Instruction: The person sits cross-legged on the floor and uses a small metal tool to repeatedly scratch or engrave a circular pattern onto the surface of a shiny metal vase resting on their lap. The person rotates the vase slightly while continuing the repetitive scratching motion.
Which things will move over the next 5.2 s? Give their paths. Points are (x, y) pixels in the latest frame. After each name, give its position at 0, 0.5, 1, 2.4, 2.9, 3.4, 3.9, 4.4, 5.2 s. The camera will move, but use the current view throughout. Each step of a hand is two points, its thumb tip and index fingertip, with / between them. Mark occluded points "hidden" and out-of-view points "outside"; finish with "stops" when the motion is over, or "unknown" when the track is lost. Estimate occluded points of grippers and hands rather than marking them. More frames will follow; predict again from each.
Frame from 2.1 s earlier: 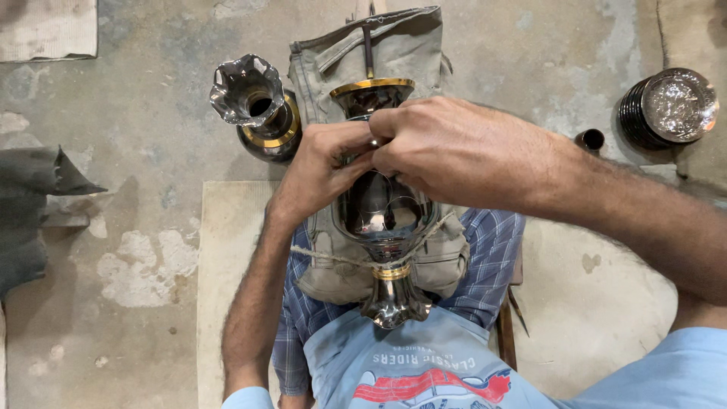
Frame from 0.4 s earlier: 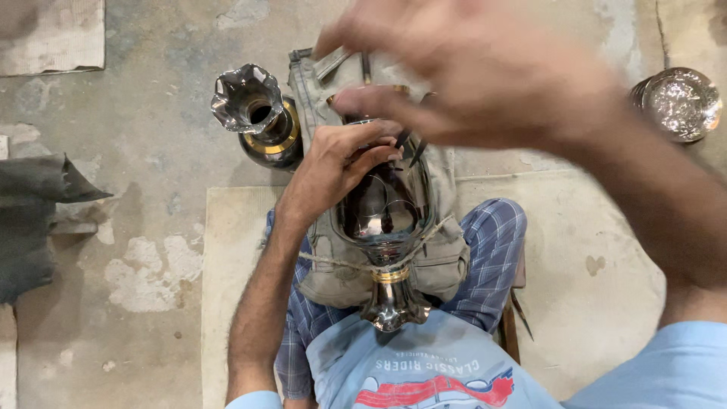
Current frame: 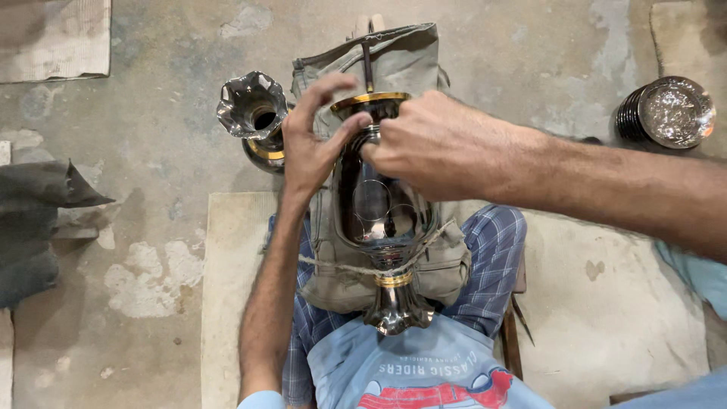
shiny dark metal vase with gold rim: (384, 210) (384, 207) (401, 208) (395, 207) (392, 206) (390, 202) (387, 200) (386, 204) (387, 209)
black metal divider compass: hidden hidden hidden (417, 166) (438, 141) (478, 107) (463, 146) (463, 151) (417, 149)
left hand: (375, 122)/(363, 91) (393, 101)/(377, 101) (392, 112)/(381, 89) (399, 97)/(378, 103) (395, 96)/(376, 99) (361, 109)/(341, 84) (337, 162)/(335, 134) (328, 163)/(332, 148) (394, 173)/(400, 147)
right hand: (407, 151)/(397, 139) (432, 206)/(440, 198) (394, 136)/(405, 141) (429, 160)/(458, 166) (425, 141)/(435, 132) (467, 95)/(454, 79) (475, 107)/(456, 91) (465, 132)/(451, 118) (424, 155)/(405, 142)

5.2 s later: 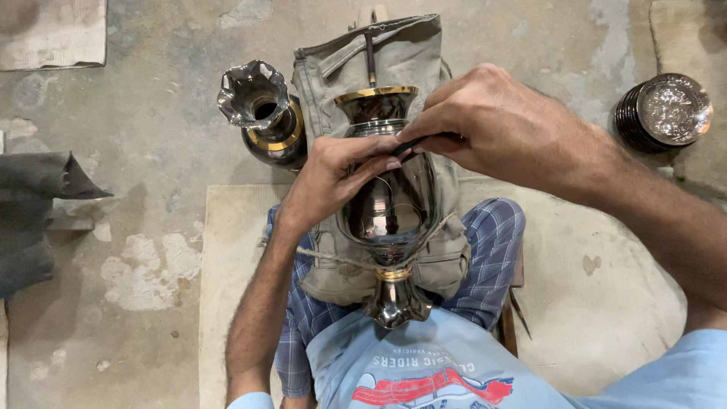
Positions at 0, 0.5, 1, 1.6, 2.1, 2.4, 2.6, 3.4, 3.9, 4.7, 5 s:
black metal divider compass: (418, 142) (418, 138) (408, 142) (409, 154) (410, 165) (418, 159) (421, 155) (423, 143) (423, 143) (427, 122) (428, 122)
left hand: (395, 167)/(401, 140) (393, 163)/(398, 135) (387, 163)/(393, 135) (366, 144)/(371, 121) (396, 156)/(399, 133) (400, 155)/(401, 135) (398, 152)/(401, 126) (399, 149)/(407, 117) stops
right hand: (425, 147)/(407, 135) (421, 143)/(403, 131) (421, 145)/(401, 133) (408, 143)/(380, 143) (425, 164)/(415, 161) (423, 170)/(423, 162) (417, 162)/(411, 152) (419, 157)/(414, 144) (419, 156)/(408, 143) (439, 114)/(418, 68) (457, 117)/(441, 76)

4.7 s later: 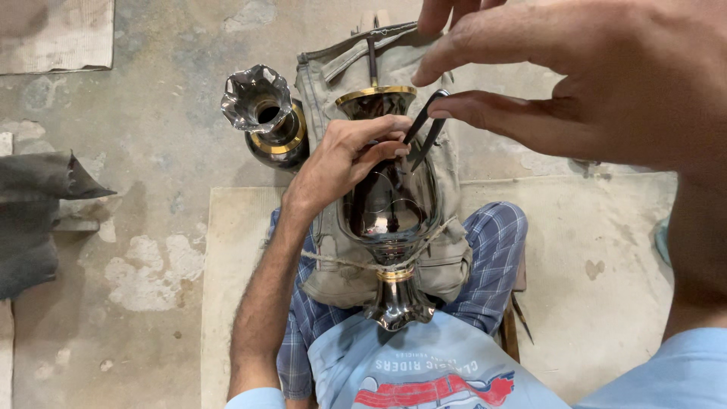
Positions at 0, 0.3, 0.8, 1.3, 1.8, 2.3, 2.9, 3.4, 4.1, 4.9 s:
shiny dark metal vase with gold rim: (389, 204) (389, 205) (390, 205) (392, 202) (401, 208) (406, 203) (403, 203) (397, 202) (391, 202) (388, 203)
black metal divider compass: (427, 127) (429, 127) hidden hidden hidden (440, 134) (432, 127) (419, 162) (405, 141) (463, 154)
left hand: (404, 150)/(411, 121) (405, 151)/(412, 122) (386, 148)/(384, 141) (398, 93)/(377, 96) (399, 112)/(383, 90) (408, 92)/(391, 94) (405, 90)/(386, 91) (400, 89)/(383, 88) (391, 88)/(376, 77) (331, 162)/(337, 134)
right hand: (439, 120)/(418, 74) (458, 122)/(441, 82) (368, 142)/(379, 113) (451, 180)/(449, 172) (404, 152)/(414, 147) (432, 123)/(435, 116) (442, 149)/(427, 125) (424, 156)/(452, 163) (427, 124)/(413, 119) (475, 112)/(453, 91)

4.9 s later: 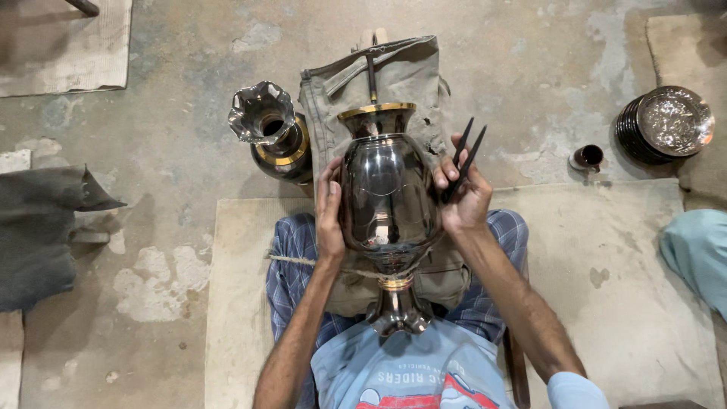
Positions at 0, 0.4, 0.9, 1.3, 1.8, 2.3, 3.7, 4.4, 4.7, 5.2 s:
black metal divider compass: (462, 162) (463, 162) (447, 155) (424, 151) (420, 150) (409, 152) (427, 168) (427, 154) (427, 155) (397, 166)
left hand: (333, 173)/(340, 146) (332, 167)/(335, 157) (373, 162)/(378, 140) (399, 175)/(407, 153) (397, 175)/(403, 155) (390, 169)/(394, 146) (402, 168)/(406, 145) (404, 161)/(407, 135) (405, 162)/(406, 140) (394, 166)/(395, 157)
right hand: (472, 122)/(450, 103) (460, 137)/(444, 118) (466, 159)/(452, 142) (427, 157)/(412, 143) (424, 156)/(411, 142) (417, 154)/(403, 142) (430, 181)/(421, 172) (428, 167)/(417, 152) (430, 171)/(412, 155) (399, 181)/(386, 166)

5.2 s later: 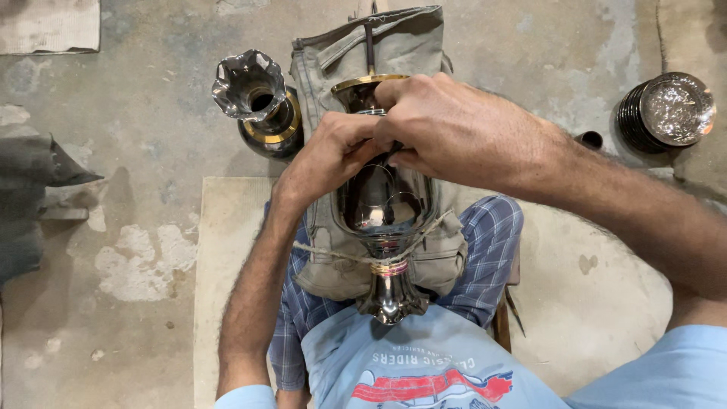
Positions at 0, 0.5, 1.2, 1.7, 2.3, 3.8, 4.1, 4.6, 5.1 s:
shiny dark metal vase with gold rim: (383, 199) (384, 198) (381, 195) (381, 197) (382, 197) (392, 203) (397, 195) stops
black metal divider compass: (394, 149) (389, 153) (422, 130) (430, 116) (432, 114) hidden hidden (428, 137) (436, 125)
left hand: (390, 148)/(391, 138) (391, 150)/(394, 140) (399, 145)/(405, 122) (404, 141)/(410, 114) (402, 141)/(409, 114) (404, 78)/(383, 76) (398, 85)/(392, 66) (407, 71)/(388, 79) (406, 73)/(386, 86)
right hand: (396, 164)/(383, 148) (395, 161)/(376, 150) (426, 131)/(415, 130) (421, 137)/(416, 109) (462, 111)/(460, 64) (411, 159)/(418, 154) (412, 115)/(422, 129) (447, 109)/(457, 107) (446, 145)/(438, 119)

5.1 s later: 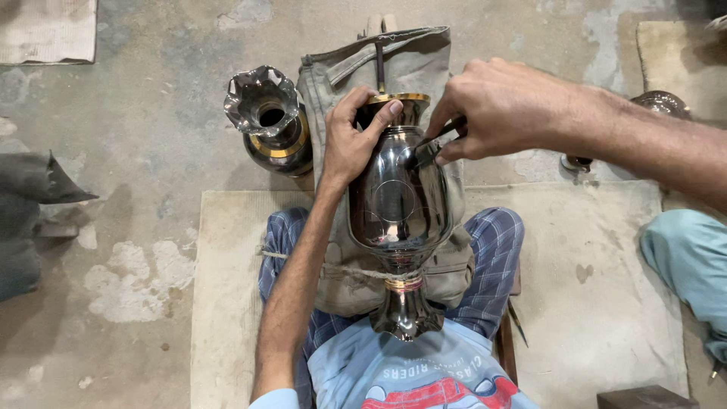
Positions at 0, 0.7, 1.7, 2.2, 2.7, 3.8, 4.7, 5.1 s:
black metal divider compass: (438, 139) (449, 158) (464, 158) (478, 179) (484, 130) (419, 131) (400, 137) (394, 130)
left hand: (412, 89)/(389, 101) (406, 88)/(387, 94) (333, 166)/(328, 140) (322, 161)/(334, 144) (343, 141)/(345, 130) (396, 162)/(399, 134) (376, 147)/(380, 121) (357, 137)/(362, 116)
right hand: (448, 158)/(439, 133) (437, 153)/(450, 155) (468, 115)/(443, 113) (486, 152)/(450, 151) (489, 144)/(474, 125) (421, 139)/(407, 125) (412, 139)/(400, 127) (404, 126)/(393, 122)

